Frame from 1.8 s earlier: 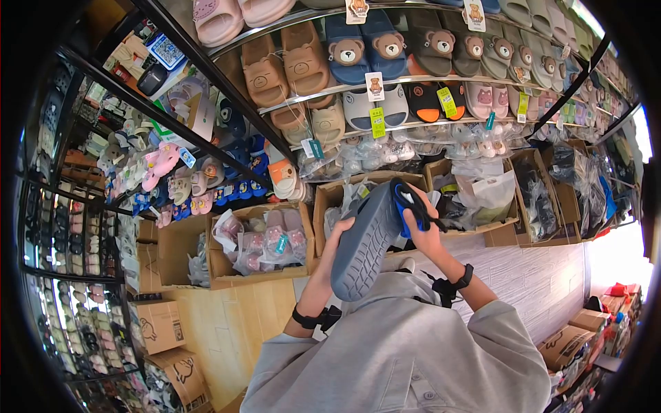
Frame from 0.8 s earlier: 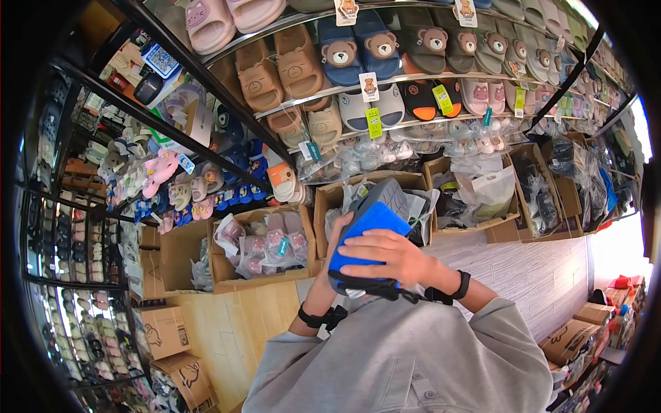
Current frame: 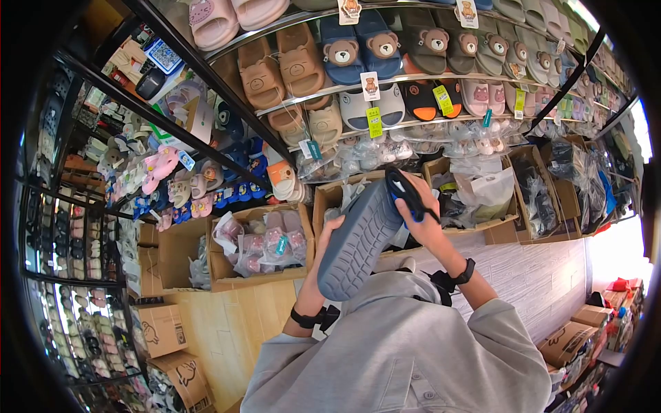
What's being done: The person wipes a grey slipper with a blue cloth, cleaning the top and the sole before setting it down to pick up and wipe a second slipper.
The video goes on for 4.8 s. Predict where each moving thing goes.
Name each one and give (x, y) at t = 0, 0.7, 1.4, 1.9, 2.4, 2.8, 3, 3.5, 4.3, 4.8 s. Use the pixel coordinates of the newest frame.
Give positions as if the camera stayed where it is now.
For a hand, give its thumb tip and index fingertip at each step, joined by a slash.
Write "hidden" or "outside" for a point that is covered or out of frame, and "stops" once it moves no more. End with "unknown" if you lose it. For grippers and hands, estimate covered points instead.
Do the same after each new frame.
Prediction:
grey slipper: (360, 237) (365, 232) (353, 240) (351, 244) (366, 231) (351, 237) (350, 243) (360, 241) (378, 243) (395, 239)
blue cloth with black trim: (406, 198) (359, 268) (403, 205) (400, 211) (361, 262) (382, 236) (396, 220) (408, 218) (434, 208) (417, 252)
left hand: (338, 214)/(363, 218) (351, 216)/(369, 215) (333, 216)/(355, 218) (338, 224)/(352, 217) (340, 212)/(362, 218) (334, 221)/(349, 219) (332, 222)/(349, 221) (362, 244)/(361, 219) (359, 220)/(383, 217) (371, 230)/(395, 231)
right hand: (393, 203)/(400, 174) (361, 297)/(331, 292) (395, 230)/(392, 192) (371, 238)/(374, 201) (352, 315)/(329, 288) (371, 282)/(354, 254) (382, 254)/(374, 221) (381, 247)/(384, 210) (413, 236)/(412, 199) (411, 294)/(394, 271)

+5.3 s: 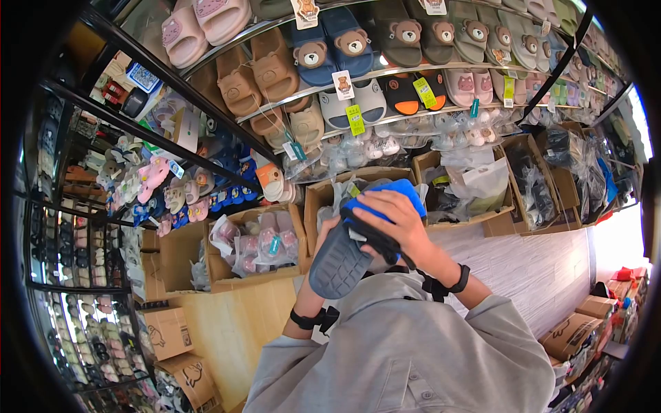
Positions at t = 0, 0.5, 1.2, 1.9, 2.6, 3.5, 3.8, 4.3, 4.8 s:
grey slipper: (346, 245) (343, 229) (347, 241) (356, 235) (346, 245) (342, 242) (340, 241) (347, 230) (339, 241)
blue cloth with black trim: (384, 215) (357, 236) (383, 195) (337, 254) (382, 201) (378, 204) (372, 207) (330, 253) (364, 204)
left hand: (335, 220)/(354, 214) (328, 211)/(351, 215) (333, 217)/(359, 219) (330, 221)/(354, 225) (333, 221)/(360, 227) (329, 216)/(354, 219) (331, 211)/(356, 213) (338, 221)/(351, 217) (326, 216)/(351, 216)
right hand: (363, 246)/(356, 212) (354, 272)/(331, 251) (361, 203)/(363, 171) (338, 290)/(308, 274) (364, 215)/(366, 182) (361, 226)/(360, 192) (349, 230)/(346, 196) (331, 291)/(302, 276) (350, 229)/(348, 195)

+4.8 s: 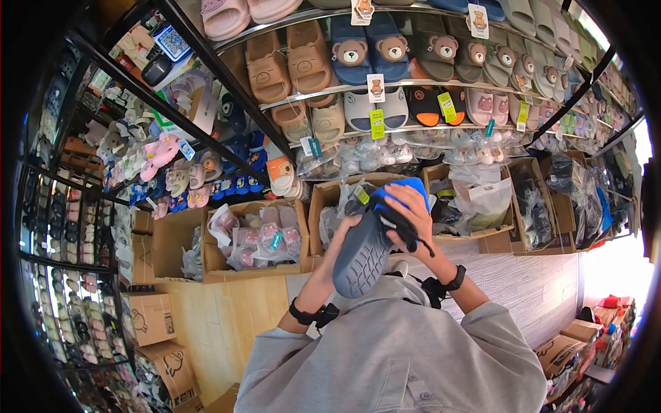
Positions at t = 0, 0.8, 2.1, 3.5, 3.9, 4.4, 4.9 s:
grey slipper: (366, 243) (367, 233) (364, 235) (360, 227) (363, 230) (365, 227) (357, 224)
blue cloth with black trim: (400, 208) (370, 230) (407, 191) (403, 198) (406, 189) (374, 226) (381, 225)
left hand: (357, 216)/(379, 218) (349, 227)/(366, 227) (348, 212)/(368, 217) (346, 204)/(369, 209) (346, 207)/(366, 211) (347, 207)/(369, 212) (346, 200)/(371, 206)
right hand: (383, 231)/(385, 197) (348, 273)/(336, 237) (394, 190)/(401, 172) (398, 197)/(399, 182) (397, 186)/(403, 171) (351, 269)/(344, 232) (373, 265)/(355, 244)

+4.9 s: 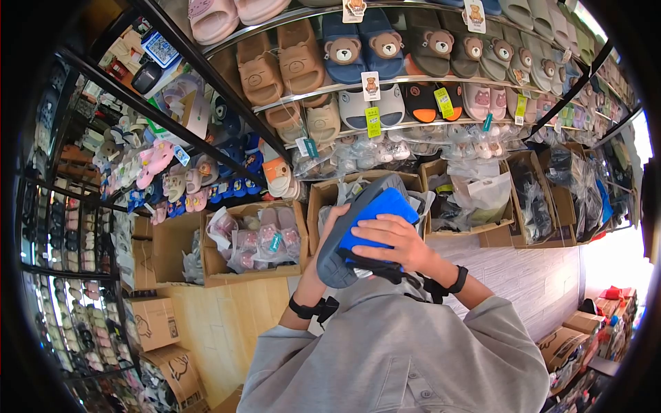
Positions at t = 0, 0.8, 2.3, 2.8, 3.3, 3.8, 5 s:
blue cloth with black trim: (379, 229) (413, 195) (405, 205) (412, 199) (403, 209) (356, 255) (402, 189)
left hand: (343, 204)/(368, 208) (347, 209)/(364, 214) (347, 205)/(370, 210) (347, 209)/(367, 215) (344, 208)/(364, 210) (343, 217)/(353, 213) (348, 229)/(349, 211)
right hand: (372, 269)/(353, 250) (410, 184)/(409, 187) (393, 233)/(394, 199) (411, 190)/(413, 182) (373, 231)/(382, 195) (347, 294)/(326, 278) (395, 185)/(399, 168)

